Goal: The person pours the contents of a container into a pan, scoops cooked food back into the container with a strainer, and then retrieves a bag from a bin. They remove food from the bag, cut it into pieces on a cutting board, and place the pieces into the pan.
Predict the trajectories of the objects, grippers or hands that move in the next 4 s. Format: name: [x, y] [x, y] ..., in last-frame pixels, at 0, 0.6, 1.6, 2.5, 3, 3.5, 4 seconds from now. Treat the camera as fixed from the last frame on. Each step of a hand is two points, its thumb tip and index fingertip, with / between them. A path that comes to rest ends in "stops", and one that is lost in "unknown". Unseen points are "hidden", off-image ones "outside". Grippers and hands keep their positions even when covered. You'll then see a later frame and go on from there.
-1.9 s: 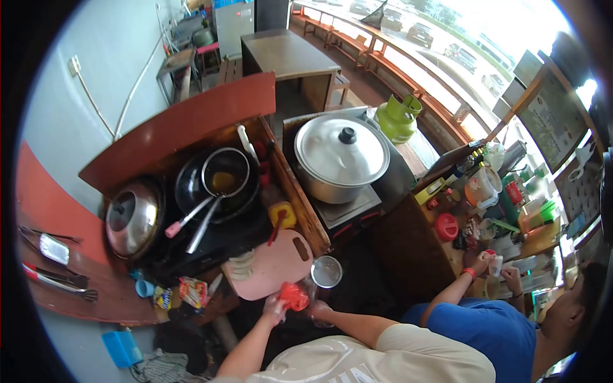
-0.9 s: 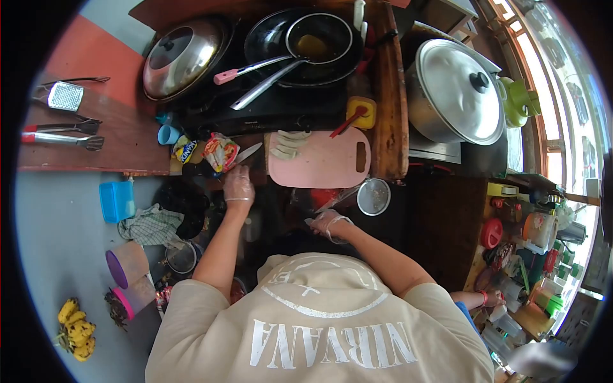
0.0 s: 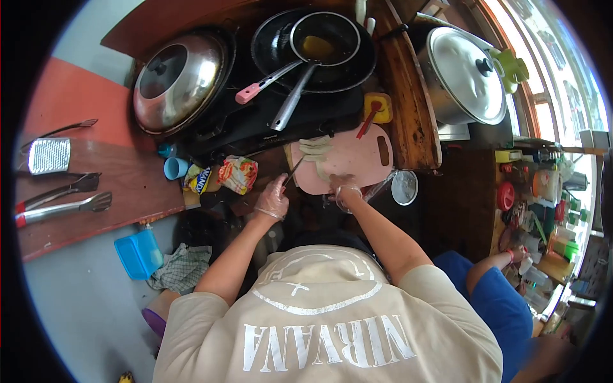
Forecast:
kitchen knife: [291, 172] [313, 183] [328, 175] [329, 189] [326, 170] [332, 170] [339, 174]
left hand: [286, 195]/[287, 178] [310, 198]/[314, 176] [325, 194]/[324, 175] [331, 196]/[330, 181] [324, 190]/[322, 170] [329, 187]/[329, 169] [334, 192]/[334, 180]
right hand: [332, 178]/[332, 185] [332, 183]/[335, 183] [327, 186]/[325, 186] [326, 156]/[330, 155] [342, 179]/[342, 183] stops

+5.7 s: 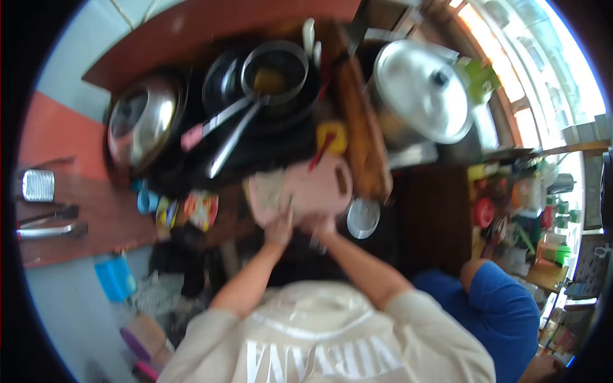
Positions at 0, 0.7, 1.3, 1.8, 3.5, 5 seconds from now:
kitchen knife: [288, 206] [291, 203] [299, 209] [289, 216] [295, 208] [304, 205]
left hand: [287, 221]/[288, 206] [298, 217]/[296, 203] [294, 226]/[296, 211] [283, 229]/[282, 219] [296, 221]/[294, 204] [301, 221]/[302, 204]
right hand: [304, 224]/[306, 221] [310, 226]/[311, 223] [306, 224]/[309, 221] [301, 200]/[305, 199] [308, 214]/[308, 212] [310, 210]/[309, 211]

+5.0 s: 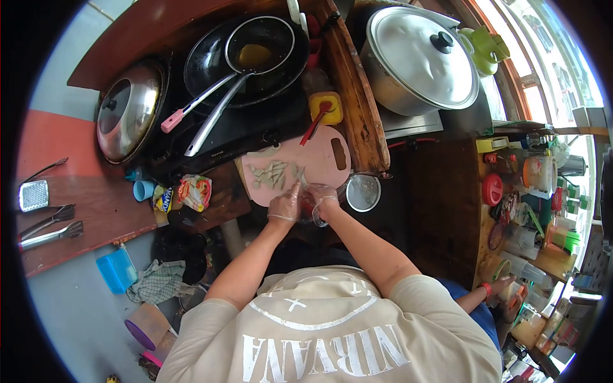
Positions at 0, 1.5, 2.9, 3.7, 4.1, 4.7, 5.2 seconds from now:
kitchen knife: [299, 182] [276, 192] [261, 191] [256, 188] [266, 185] [276, 184] [290, 181]
left hand: [296, 199]/[297, 181] [273, 211]/[271, 198] [260, 204]/[256, 191] [259, 202]/[253, 190] [267, 199]/[261, 187] [278, 198]/[272, 186] [290, 198]/[285, 184]
right hand: [305, 187]/[305, 188] [304, 173]/[308, 176] [299, 153]/[301, 154] [315, 172]/[316, 174] [317, 176]/[318, 184] [314, 179]/[313, 183] [316, 182]/[314, 185]

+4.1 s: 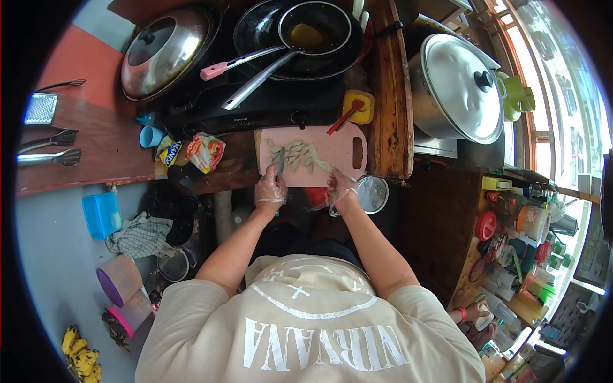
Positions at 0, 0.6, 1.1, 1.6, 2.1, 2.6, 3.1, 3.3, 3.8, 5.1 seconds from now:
kitchen knife: [281, 164] [291, 165] [305, 166] [309, 166] [312, 173] [317, 177] [243, 154] [238, 154] [231, 164] [231, 164]
pale fish cake strips: [300, 156] [300, 156] [300, 156] [300, 156] [300, 156] [300, 156] [300, 156] [300, 156] [300, 152] [311, 147]
left hand: [279, 178]/[277, 164] [290, 180]/[288, 166] [301, 183]/[300, 167] [303, 185]/[309, 165] [309, 186]/[313, 171] [312, 187]/[317, 173] [241, 171]/[242, 161] [237, 166]/[236, 158] [295, 163]/[285, 143] [317, 140]/[312, 137]
right hand: [333, 168]/[332, 176] [330, 171]/[328, 174] [331, 174]/[328, 176] [324, 177]/[323, 179] [320, 177]/[320, 177] [322, 175]/[322, 176] [325, 167]/[323, 169] [327, 160]/[325, 159] [321, 153]/[324, 149] [317, 140]/[307, 135]

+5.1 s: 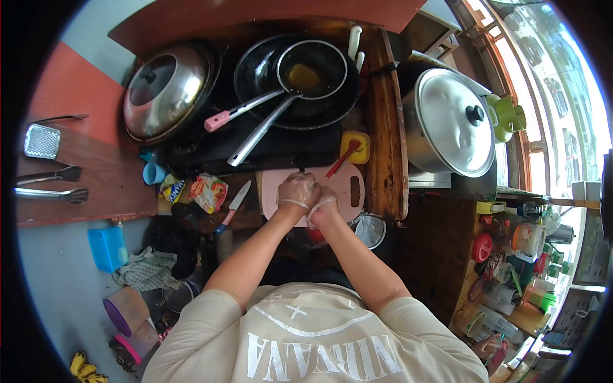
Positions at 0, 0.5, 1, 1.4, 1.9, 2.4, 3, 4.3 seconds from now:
pale fish cake strips: [311, 191] [331, 98] [311, 94] stops
left hand: [317, 185]/[312, 182] [338, 93]/[326, 92] [315, 71]/[300, 66] [283, 204]/[282, 202] [310, 191]/[308, 186] [303, 119]/[306, 95] [215, 209]/[198, 187] [220, 206]/[209, 178]
right hand: [316, 183]/[307, 178] [330, 89]/[323, 86] [330, 52]/[329, 65] [392, 92]/[366, 92] [393, 196]/[367, 196] [361, 218]/[339, 222] [338, 223]/[322, 223] [504, 349]/[501, 344]

